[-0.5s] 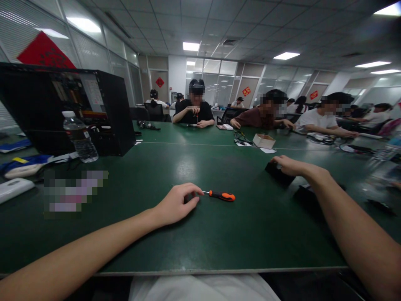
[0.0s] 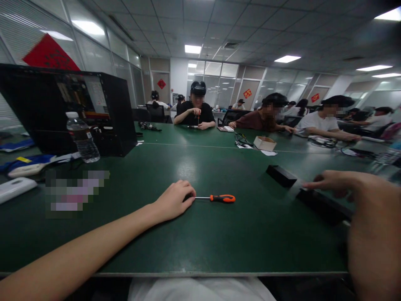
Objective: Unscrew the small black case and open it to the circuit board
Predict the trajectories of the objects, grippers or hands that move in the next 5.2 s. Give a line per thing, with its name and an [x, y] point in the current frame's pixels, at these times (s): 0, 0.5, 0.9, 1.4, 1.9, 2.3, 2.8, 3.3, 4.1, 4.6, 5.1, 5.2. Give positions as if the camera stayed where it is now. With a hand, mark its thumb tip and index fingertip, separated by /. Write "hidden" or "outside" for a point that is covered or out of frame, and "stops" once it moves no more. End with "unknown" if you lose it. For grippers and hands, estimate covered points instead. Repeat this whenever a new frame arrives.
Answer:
orange and black screwdriver: [217, 198] [217, 201] [218, 204] [223, 204] [236, 172] [219, 182] [213, 187] [217, 184] [201, 185] [208, 185] [208, 178] [207, 174]
small black case with green circuit board: [297, 202] [283, 199] [245, 191] [208, 195] [201, 196] [199, 194] [200, 196] [199, 193] [188, 179] [191, 182] [189, 177] [185, 176]
flat black case lid: [298, 197] [285, 196] [246, 187] [209, 192] [202, 191] [200, 190] [200, 192] [199, 189] [187, 177] [191, 181] [190, 177] [188, 175]
left hand: [194, 199]/[196, 200] [195, 200]/[195, 201] [195, 198]/[196, 201] [202, 202]/[205, 204] [201, 194]/[199, 177] [198, 191]/[191, 174] [199, 193]/[194, 185] [199, 202]/[194, 186] [200, 187]/[196, 177] [205, 199]/[198, 178] [202, 194]/[194, 184] [199, 188]/[192, 183]

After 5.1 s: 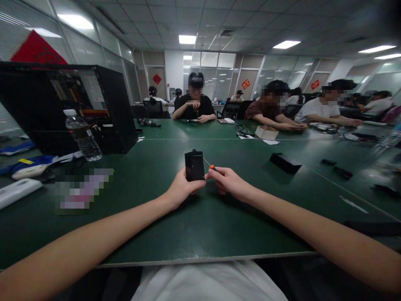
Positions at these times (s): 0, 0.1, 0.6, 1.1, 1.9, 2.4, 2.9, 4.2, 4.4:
orange and black screwdriver: [213, 168] [212, 165] [230, 167] [227, 167] [218, 170] [219, 167] [222, 168] [224, 170] [221, 173]
small black case with green circuit board: [195, 167] [191, 166] [189, 164] [189, 164] [182, 162] [184, 163] [192, 167] stops
flat black case lid: [196, 167] [193, 166] [191, 164] [192, 164] [185, 160] [187, 162] [193, 167] stops
left hand: [208, 184]/[200, 175] [204, 179]/[198, 174] [202, 176]/[199, 173] [203, 177]/[199, 173] [195, 172]/[190, 168] [196, 172]/[190, 169] [201, 178]/[195, 176] stops
right hand: [206, 172]/[207, 178] [210, 168]/[208, 169] [232, 166]/[237, 160] [230, 166]/[234, 164] [224, 171]/[221, 167] [222, 171]/[221, 156] [226, 170]/[224, 167] [229, 173]/[225, 164] [224, 179]/[221, 172]

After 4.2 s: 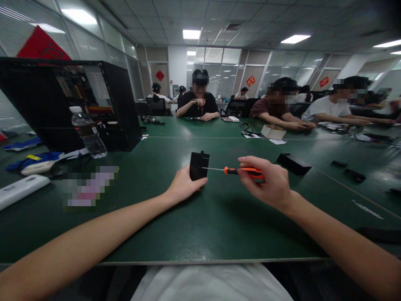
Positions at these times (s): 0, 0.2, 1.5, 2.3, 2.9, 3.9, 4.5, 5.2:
orange and black screwdriver: [233, 171] [230, 173] [227, 168] [227, 169] [229, 168] [235, 182] [229, 180] [222, 188]
small black case with green circuit board: [199, 167] [199, 167] [199, 172] [200, 179] [199, 182] [194, 190] stops
flat black case lid: [200, 167] [200, 167] [200, 169] [200, 177] [199, 180] [195, 188] [196, 187] hidden
left hand: [208, 180]/[202, 176] [208, 180]/[202, 176] [201, 175]/[194, 158] [203, 183]/[208, 173] [208, 195]/[208, 167] [204, 209]/[200, 188] [205, 204]/[198, 187] [201, 190]/[200, 190]
right hand: [238, 173]/[235, 164] [233, 180]/[231, 172] [232, 168]/[228, 166] [232, 170]/[226, 169] [232, 167]/[230, 165] [240, 175]/[237, 173] [233, 173]/[231, 177] [221, 190]/[220, 188]

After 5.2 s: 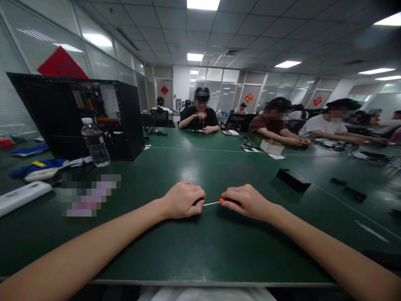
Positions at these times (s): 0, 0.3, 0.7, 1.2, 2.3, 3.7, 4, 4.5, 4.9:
orange and black screwdriver: [224, 201] [222, 200] [220, 201] [219, 206] [216, 196] [218, 193] [216, 193] [219, 192] [223, 194]
small black case with green circuit board: [196, 201] hidden hidden hidden [200, 197] [207, 202] [208, 203] [202, 203] [201, 202]
flat black case lid: hidden hidden hidden hidden [200, 194] [207, 197] [208, 198] [190, 173] [187, 175]
left hand: [202, 203]/[201, 203] [201, 202]/[202, 203] [201, 200]/[201, 202] [205, 201]/[202, 200] [199, 203]/[197, 192] [207, 208]/[209, 193] [207, 209]/[208, 195] [189, 166]/[197, 176] [183, 163]/[199, 175]
right hand: [222, 204]/[221, 202] [220, 203]/[221, 200] [218, 206]/[221, 201] [215, 211]/[216, 207] [217, 200]/[212, 195] [221, 198]/[213, 193] [218, 201]/[209, 198] [223, 197]/[216, 191] [207, 214]/[202, 192]

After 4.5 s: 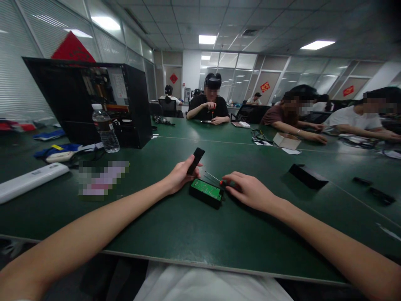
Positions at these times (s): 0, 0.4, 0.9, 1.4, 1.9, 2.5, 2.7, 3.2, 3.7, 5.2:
orange and black screwdriver: [224, 182] [229, 184] [229, 184] [229, 184] [229, 184] [229, 184] [229, 184] [229, 184] [229, 184] [220, 190]
small black case with green circuit board: [206, 192] [205, 191] [254, 182] [332, 199] [340, 204] stops
flat black case lid: [195, 161] [193, 164] [196, 164] [200, 169] [217, 187] [269, 177] [367, 187] [341, 196] stops
small black case: [308, 177] [308, 177] [308, 177] [308, 177] [308, 177] [308, 177] [308, 177] [308, 177] [308, 177] [209, 174]
left hand: [196, 155]/[203, 166] [189, 152]/[205, 164] [200, 159]/[204, 168] [203, 165]/[201, 169] [216, 189]/[216, 187] [215, 195]/[219, 188] [216, 193]/[220, 190] [214, 196]/[220, 196] [215, 197]/[221, 199] [208, 181]/[209, 166]
right hand: [228, 188]/[222, 182] [211, 203]/[207, 181] [257, 190]/[248, 173] [327, 194]/[328, 190] [224, 185]/[221, 188] [283, 187]/[276, 182] [362, 198]/[359, 192] [346, 201]/[341, 197] [341, 178]/[338, 184] [222, 194]/[217, 176]

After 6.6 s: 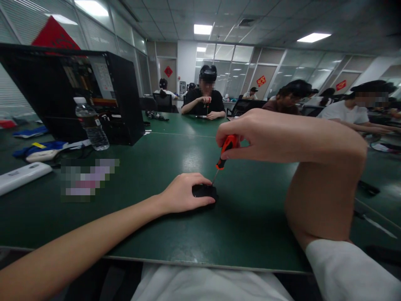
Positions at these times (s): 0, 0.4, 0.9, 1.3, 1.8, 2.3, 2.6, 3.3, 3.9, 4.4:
orange and black screwdriver: [222, 160] [216, 161] [213, 162] [211, 161] [213, 161] [211, 160] [210, 161] [213, 162] [206, 162] [201, 158]
left hand: [215, 202]/[214, 188] [215, 203]/[214, 190] [215, 202]/[214, 189] [214, 202]/[212, 189] [213, 181]/[217, 186] [211, 181]/[216, 186] [212, 182]/[216, 188] [213, 184]/[216, 190] [213, 183]/[216, 189] [203, 180]/[201, 190]
right hand: [223, 157]/[222, 150] [221, 152]/[220, 152] [220, 153]/[217, 153] [217, 153]/[213, 154] [216, 151]/[215, 152] [210, 152]/[213, 154] [212, 150]/[214, 155] [211, 153]/[208, 151] [215, 163]/[211, 168] [195, 160]/[184, 141]

